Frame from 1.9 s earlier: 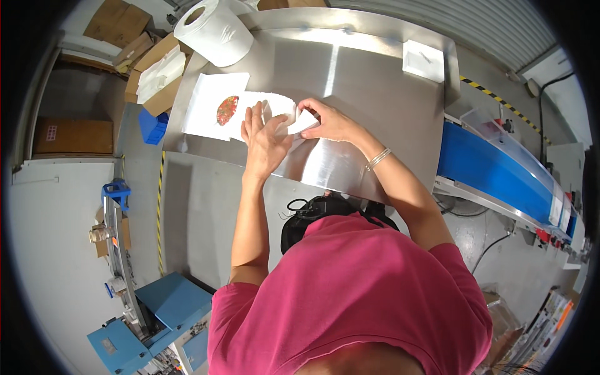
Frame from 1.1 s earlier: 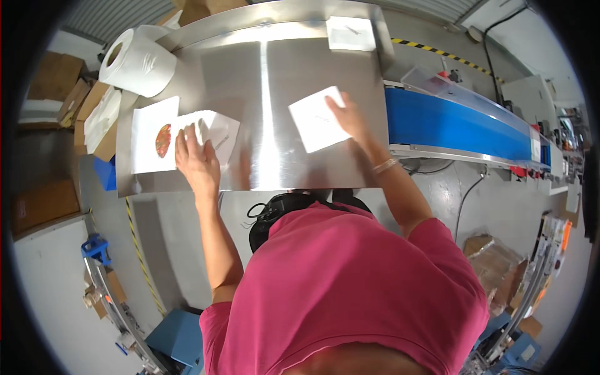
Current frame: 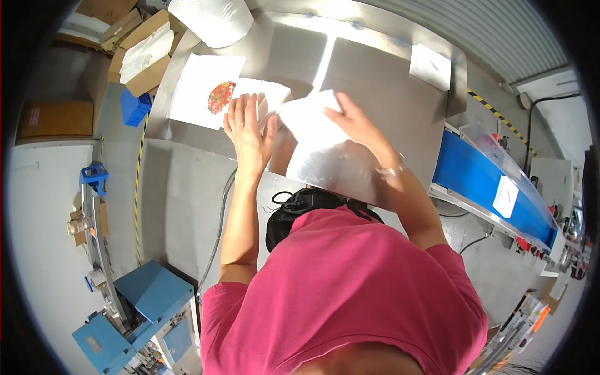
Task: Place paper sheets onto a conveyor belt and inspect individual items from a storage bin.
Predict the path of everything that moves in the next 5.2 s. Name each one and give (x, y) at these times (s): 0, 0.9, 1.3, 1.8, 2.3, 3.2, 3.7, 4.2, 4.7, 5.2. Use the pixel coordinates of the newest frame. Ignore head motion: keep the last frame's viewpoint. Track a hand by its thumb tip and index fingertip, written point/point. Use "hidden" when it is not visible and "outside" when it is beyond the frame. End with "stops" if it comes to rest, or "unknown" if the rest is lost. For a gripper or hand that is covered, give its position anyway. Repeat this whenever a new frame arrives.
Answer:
folded white paper napkin: (314, 120) (541, 212) (541, 212) (541, 212) (541, 212) hidden hidden hidden hidden hidden
folded white paper napkin: hidden hidden (266, 99) (353, 119) (478, 173) (515, 208) (515, 208) (515, 208) hidden hidden
folded white paper napkin: hidden hidden hidden hidden hidden (307, 119) (457, 168) (498, 188) (551, 229) (551, 229)
folded white paper napkin: hidden hidden hidden hidden hidden hidden (406, 147) (427, 158) (423, 150) (428, 157)
left hand: (272, 118)/(265, 99) (265, 119)/(266, 104) (264, 121)/(268, 107) (250, 118)/(241, 101) (252, 118)/(251, 103) (249, 119)/(216, 103) (355, 146)/(347, 130) (365, 156)/(371, 139) (362, 156)/(372, 142) (358, 150)/(358, 135)
right hand: (329, 111)/(332, 102) (315, 113)/(315, 86) (294, 110)/(290, 87) (354, 111)/(360, 106) (458, 143)/(474, 138) (348, 108)/(347, 102) (457, 160)/(459, 162) (489, 173)/(503, 173) (402, 151)/(405, 128) (416, 144)/(414, 138)

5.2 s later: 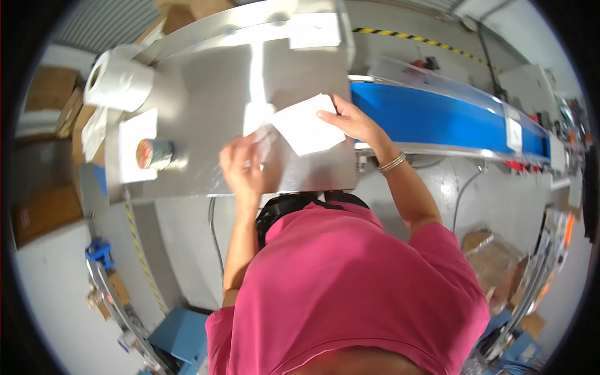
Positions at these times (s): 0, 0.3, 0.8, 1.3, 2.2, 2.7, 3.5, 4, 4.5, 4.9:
folded white paper napkin: (309, 125) (424, 110) (490, 125) (490, 125) hidden hidden hidden hidden hidden hidden
folded white paper napkin: (260, 127) (260, 129) (361, 130) (418, 117) hidden hidden hidden hidden hidden hidden
left hand: (258, 148)/(251, 135) (247, 143)/(238, 129) (336, 131)/(336, 121) (335, 129)/(334, 119) (223, 247)/(216, 240) (236, 318)/(238, 320) (155, 250)/(156, 250) (133, 203)/(135, 200) (106, 168)/(108, 165) (93, 155)/(95, 154)
right hand: (322, 113)/(321, 107) (431, 100)/(435, 101) (384, 137)/(378, 97) (434, 108)/(434, 113) (174, 205)/(166, 196) (176, 273)/(173, 274) (140, 205)/(141, 200) (115, 196)/(115, 188) (100, 154)/(102, 146) (100, 129)/(102, 124)

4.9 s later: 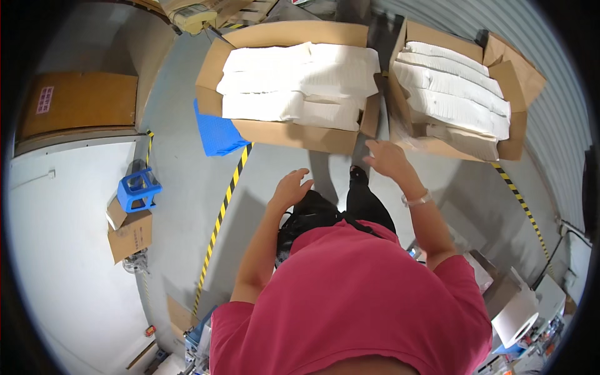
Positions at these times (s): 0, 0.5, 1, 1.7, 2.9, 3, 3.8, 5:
white napkin with printed logo: hidden hidden hidden hidden (332, 127) (333, 127) (353, 146) (294, 367)
left hand: (312, 182)/(308, 173) (266, 122)/(268, 118) (272, 125)/(275, 121) (281, 110)/(272, 116) (291, 107)/(282, 112) (292, 108)/(284, 112) (344, 130)/(350, 130) (284, 361)/(301, 362)
right hand: (367, 160)/(369, 146) (308, 123)/(310, 125) (307, 113)/(309, 118) (278, 118)/(287, 108) (335, 126)/(335, 128) (335, 126)/(336, 128) (360, 173)/(370, 167) (283, 361)/(296, 365)

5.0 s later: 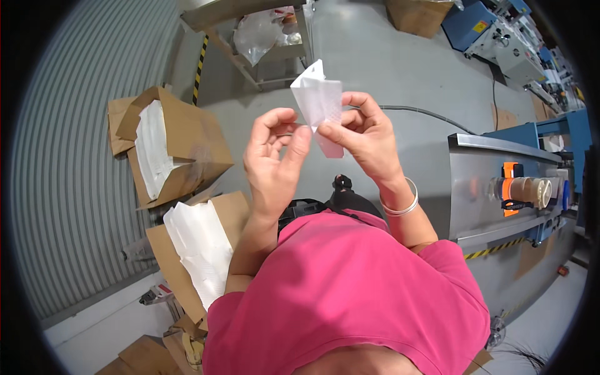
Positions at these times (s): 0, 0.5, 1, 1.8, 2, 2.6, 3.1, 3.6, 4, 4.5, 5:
white napkin with printed logo: (319, 105) (317, 106) (302, 115) (349, 117) (343, 125) (336, 93) (337, 113) (343, 120) (342, 123) (329, 124) (326, 118)
left hand: (304, 129)/(287, 110) (250, 117)/(254, 110) (280, 122)/(282, 113) (285, 123)/(285, 127) (279, 113)/(283, 119) (283, 122)/(291, 112) (284, 114)/(288, 102) (281, 112)/(290, 105) (270, 106)/(284, 107) (251, 102)/(265, 109) (253, 99)/(265, 121)
right hand: (325, 127)/(335, 102) (367, 104)/(373, 88) (309, 162)/(320, 146) (391, 115)/(388, 112) (393, 103)/(388, 99) (409, 85)/(401, 82) (390, 94)/(387, 73) (405, 91)/(408, 69) (399, 90)/(400, 72) (376, 109)/(389, 71) (370, 95)/(374, 75)

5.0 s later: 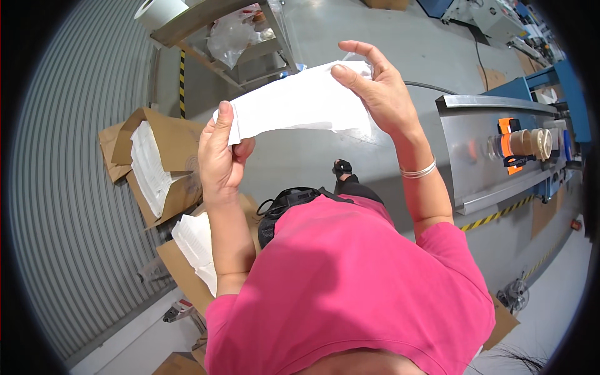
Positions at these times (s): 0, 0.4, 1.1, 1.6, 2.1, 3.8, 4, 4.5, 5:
white napkin with printed logo: (298, 103) (298, 98) (284, 107) (278, 111) (277, 112) (292, 126) (294, 113) (286, 123) (298, 138)
left hand: (223, 100)/(239, 118) (225, 104)/(245, 119) (197, 114)/(221, 121) (233, 132)/(254, 108) (237, 127)/(246, 122) (192, 135)/(232, 113) (244, 145)/(241, 125) (242, 139)/(244, 128) (241, 144)/(242, 138)
right hand: (338, 71)/(341, 51) (341, 69)/(337, 61) (335, 101)/(340, 48) (326, 98)/(337, 49) (331, 90)/(333, 57) (348, 132)/(346, 75) (360, 107)/(359, 78) (360, 100)/(359, 69) (364, 97)/(365, 75)

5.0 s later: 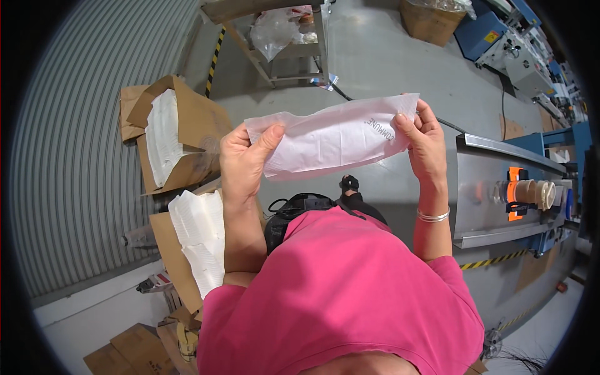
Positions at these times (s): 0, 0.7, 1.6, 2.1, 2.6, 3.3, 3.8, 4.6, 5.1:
white napkin with printed logo: (332, 137) (332, 132) (323, 116) (307, 112) (307, 114) (318, 114) (341, 99) (412, 64) (426, 42)
left hand: (279, 128)/(280, 123) (283, 125)/(287, 117) (267, 123)/(266, 113) (270, 124)/(269, 115) (271, 133)/(262, 117) (251, 107)/(272, 105) (271, 87)/(289, 85) (387, 53)/(381, 50) (399, 23)/(398, 25)
right hand: (399, 115)/(402, 97) (401, 113)/(401, 98) (388, 102)/(389, 86) (370, 94)/(370, 79) (364, 96)/(363, 79) (382, 93)/(379, 82) (404, 78)/(398, 73) (454, 81)/(455, 75) (453, 64)/(456, 61)

